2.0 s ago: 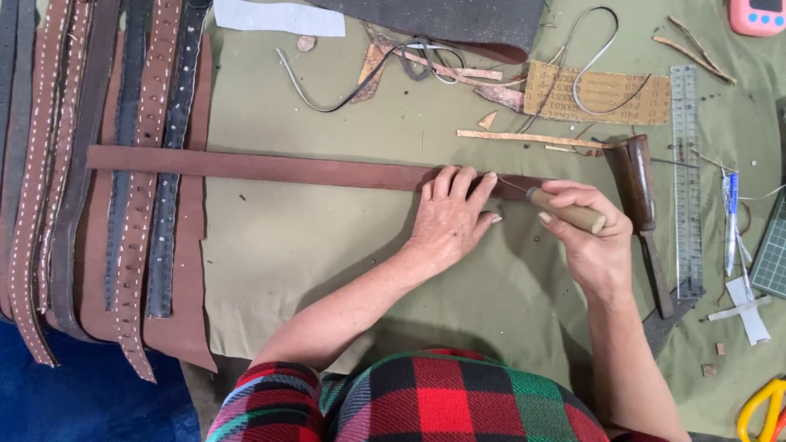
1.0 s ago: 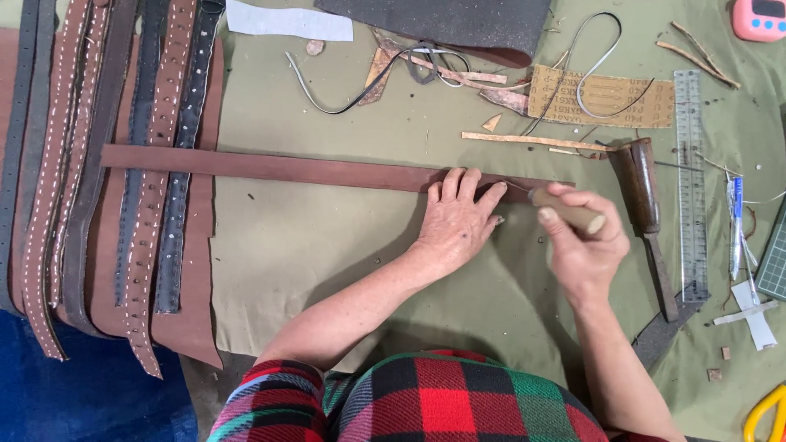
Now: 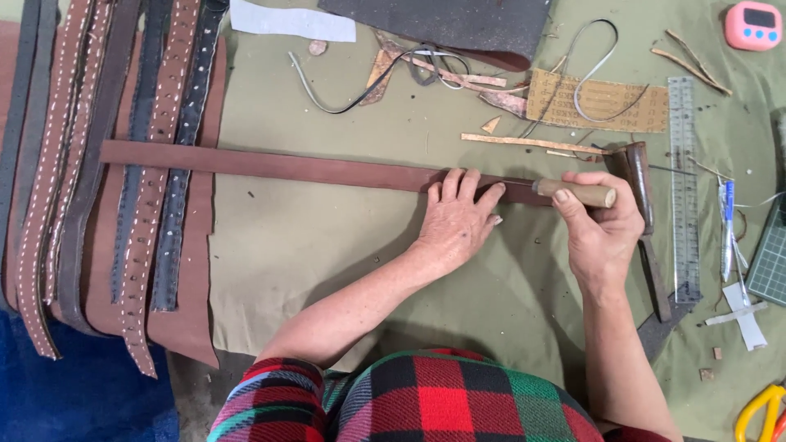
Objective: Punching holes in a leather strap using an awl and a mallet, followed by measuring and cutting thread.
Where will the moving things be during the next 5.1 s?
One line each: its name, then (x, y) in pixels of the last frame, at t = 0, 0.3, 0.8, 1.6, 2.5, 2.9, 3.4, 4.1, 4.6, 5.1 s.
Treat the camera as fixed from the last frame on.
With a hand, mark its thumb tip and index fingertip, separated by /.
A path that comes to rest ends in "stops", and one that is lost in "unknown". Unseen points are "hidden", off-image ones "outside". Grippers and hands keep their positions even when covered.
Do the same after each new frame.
wooden-handled awl: (562, 192) (560, 198) (571, 213) (581, 189) (568, 188) (566, 185) (558, 166) (524, 175) (525, 170) (509, 174)
dark wooden mallet: (643, 219) (643, 219) (643, 219) (643, 219) (643, 219) (643, 219) (643, 219) (643, 219) (638, 211) (578, 193)
left hand: (493, 221)/(498, 188) (494, 220)/(494, 183) (496, 218)/(493, 183) (493, 218)/(498, 190) (493, 219)/(497, 190) (492, 219)/(497, 189) (491, 220)/(495, 188) (527, 185)/(532, 152) (528, 180)/(525, 162) (528, 188)/(525, 168)
right hand: (558, 187)/(583, 176) (556, 198)/(581, 183) (564, 232)/(591, 218) (598, 193)/(617, 183) (585, 191)/(603, 181) (583, 187)/(601, 178) (555, 167)/(584, 149) (546, 196)/(578, 167) (624, 233)/(651, 201) (585, 216)/(590, 166)

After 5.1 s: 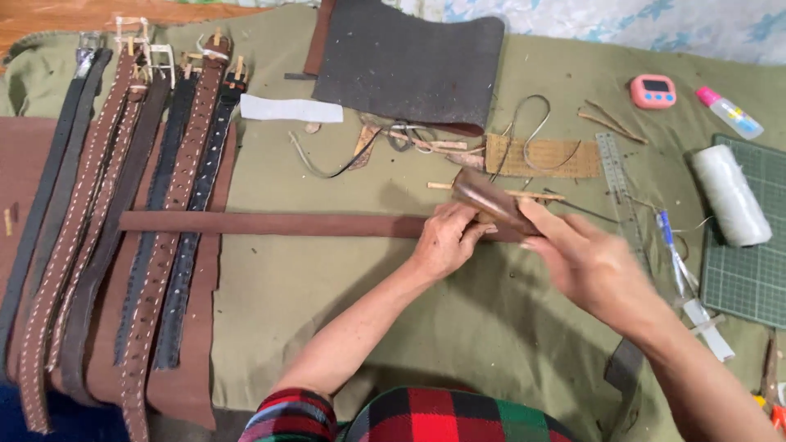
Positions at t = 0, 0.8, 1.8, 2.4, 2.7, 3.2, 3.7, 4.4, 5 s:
wooden-handled awl: (476, 217) (495, 227) (486, 214) (491, 213) (522, 210) (519, 209) (524, 220) (525, 215) (523, 225)
dark wooden mallet: (522, 221) (569, 213) (574, 224) stops
left hand: (494, 227)/(489, 212) (492, 236)/(491, 216) (467, 226)/(475, 214) (466, 226)/(470, 217) (464, 230)/(471, 219) stops
right hand: (534, 242)/(529, 201) (563, 224)/(579, 201) (465, 221)/(473, 210) (466, 220)/(473, 210) (487, 211)/(493, 212) (483, 215)/(485, 220) (495, 215)/(504, 207) (502, 220)/(510, 211) (497, 226)/(513, 213)

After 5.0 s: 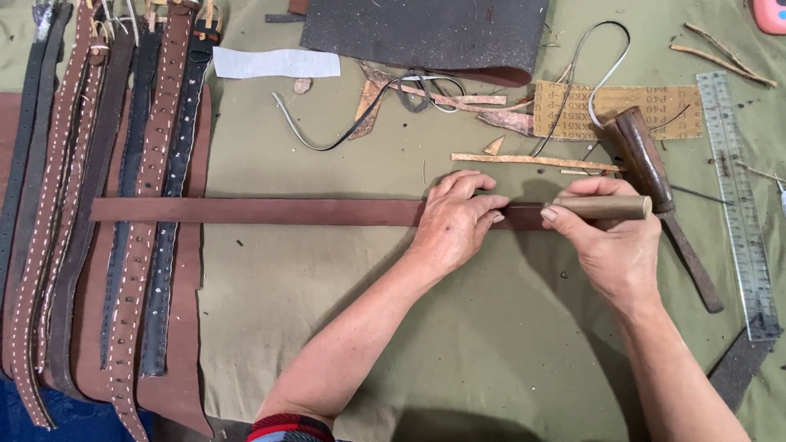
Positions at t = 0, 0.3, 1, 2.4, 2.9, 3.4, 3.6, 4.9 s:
wooden-handled awl: (586, 207) (585, 220) (607, 192) (576, 196) (576, 197) (574, 197) (573, 198) (525, 182)
left hand: (497, 215)/(504, 202) (497, 214)/(503, 203) (495, 217)/(499, 195) (496, 221)/(496, 199) (496, 222)/(496, 200) (495, 223)/(498, 200) (496, 222)/(498, 200) (538, 208)/(541, 172)
right hand: (546, 210)/(571, 191) (550, 234)/(563, 216) (602, 180)/(607, 178) (570, 184)/(571, 189) (569, 183)/(570, 190) (566, 185)/(566, 192) (561, 188)/(564, 196) (651, 212)/(674, 173)

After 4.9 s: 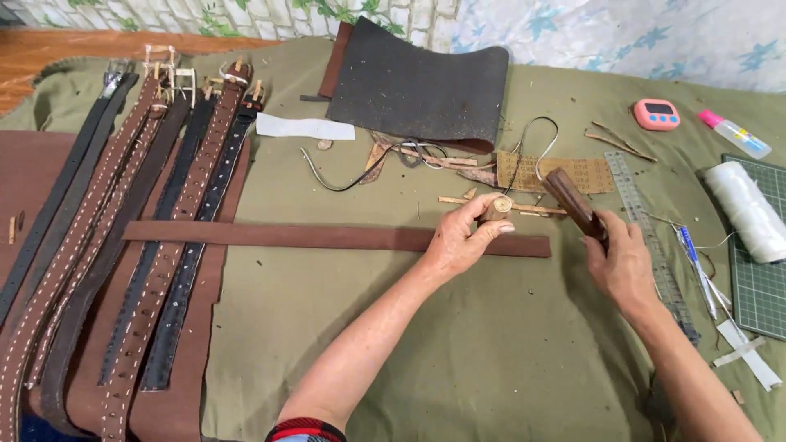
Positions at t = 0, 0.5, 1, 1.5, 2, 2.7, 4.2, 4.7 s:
wooden-handled awl: (496, 209) (491, 213) (498, 212) (496, 216) (521, 226) (533, 219) stops
dark wooden mallet: (594, 226) (551, 206) (585, 195) (582, 238) stops
left hand: (507, 226)/(507, 202) (502, 226)/(499, 203) (504, 231)/(504, 206) (509, 231)/(504, 203) (478, 239)/(472, 233) (471, 272)/(470, 244) (470, 279)/(471, 251) (470, 279)/(470, 252)
right hand: (587, 241)/(598, 213) (563, 229)/(566, 174) (581, 232)/(583, 183) (506, 247)/(526, 216) (487, 229)/(491, 224) (509, 218)/(517, 219) (521, 211)/(526, 214) (520, 210)/(526, 214)

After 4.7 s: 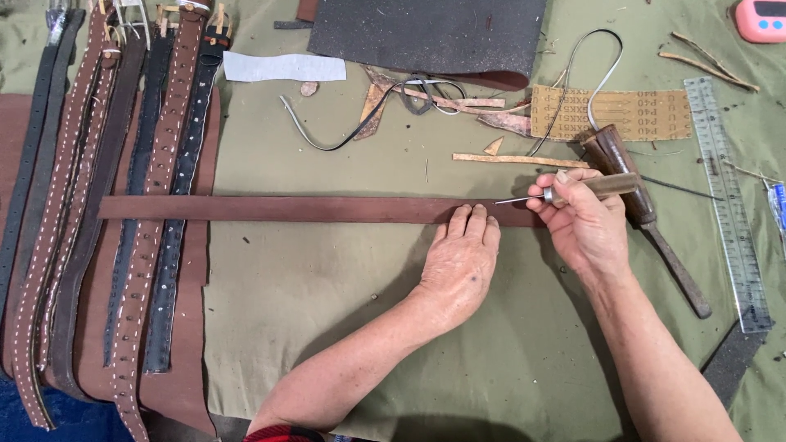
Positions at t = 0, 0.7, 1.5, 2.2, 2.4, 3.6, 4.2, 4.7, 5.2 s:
wooden-handled awl: (571, 190) (563, 187) (511, 182) (508, 181) (500, 175) (509, 176) (512, 192) stops
dark wooden mallet: (640, 211) (640, 211) (640, 211) (640, 211) (640, 211) (661, 212) (636, 239) (672, 219) (681, 266)
left hand: (488, 257)/(489, 224) (476, 246)/(485, 226) (523, 204)/(522, 171) (520, 205)/(515, 185) (516, 199)/(509, 176) (530, 206)/(517, 183) (529, 213)/(519, 189) (527, 217)/(528, 193) (529, 210)/(520, 184)
right hand: (556, 174)/(564, 179) (520, 184)/(539, 180) (515, 217)/(535, 192) (470, 257)/(487, 221) (470, 253)/(485, 218) (652, 225)/(672, 191) (655, 239)/(659, 173) (649, 226)/(676, 178) (550, 232)/(593, 183)

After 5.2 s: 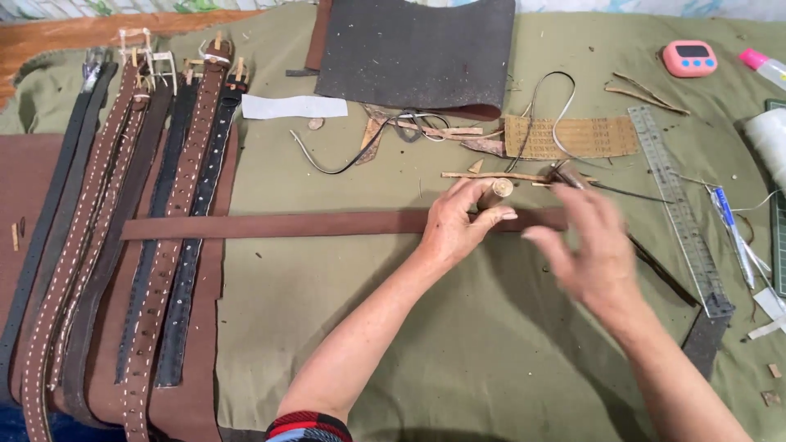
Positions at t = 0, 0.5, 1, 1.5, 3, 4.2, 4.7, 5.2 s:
wooden-handled awl: (495, 194) (519, 196) (535, 182) (539, 198) (559, 178) (539, 188) (536, 189) (532, 191)
left hand: (511, 212)/(503, 192) (465, 236)/(468, 235) (498, 280)/(490, 237) (501, 283)/(491, 239) (505, 280)/(490, 245) (509, 281)/(491, 246) (509, 281)/(491, 246) (500, 278)/(491, 246)
right hand: (531, 230)/(561, 186) (501, 199)/(514, 188) (516, 185)/(527, 180) (525, 210)/(528, 194) (547, 192)/(563, 170) (527, 184)/(532, 184) (527, 184)/(527, 186) (507, 197)/(517, 187)

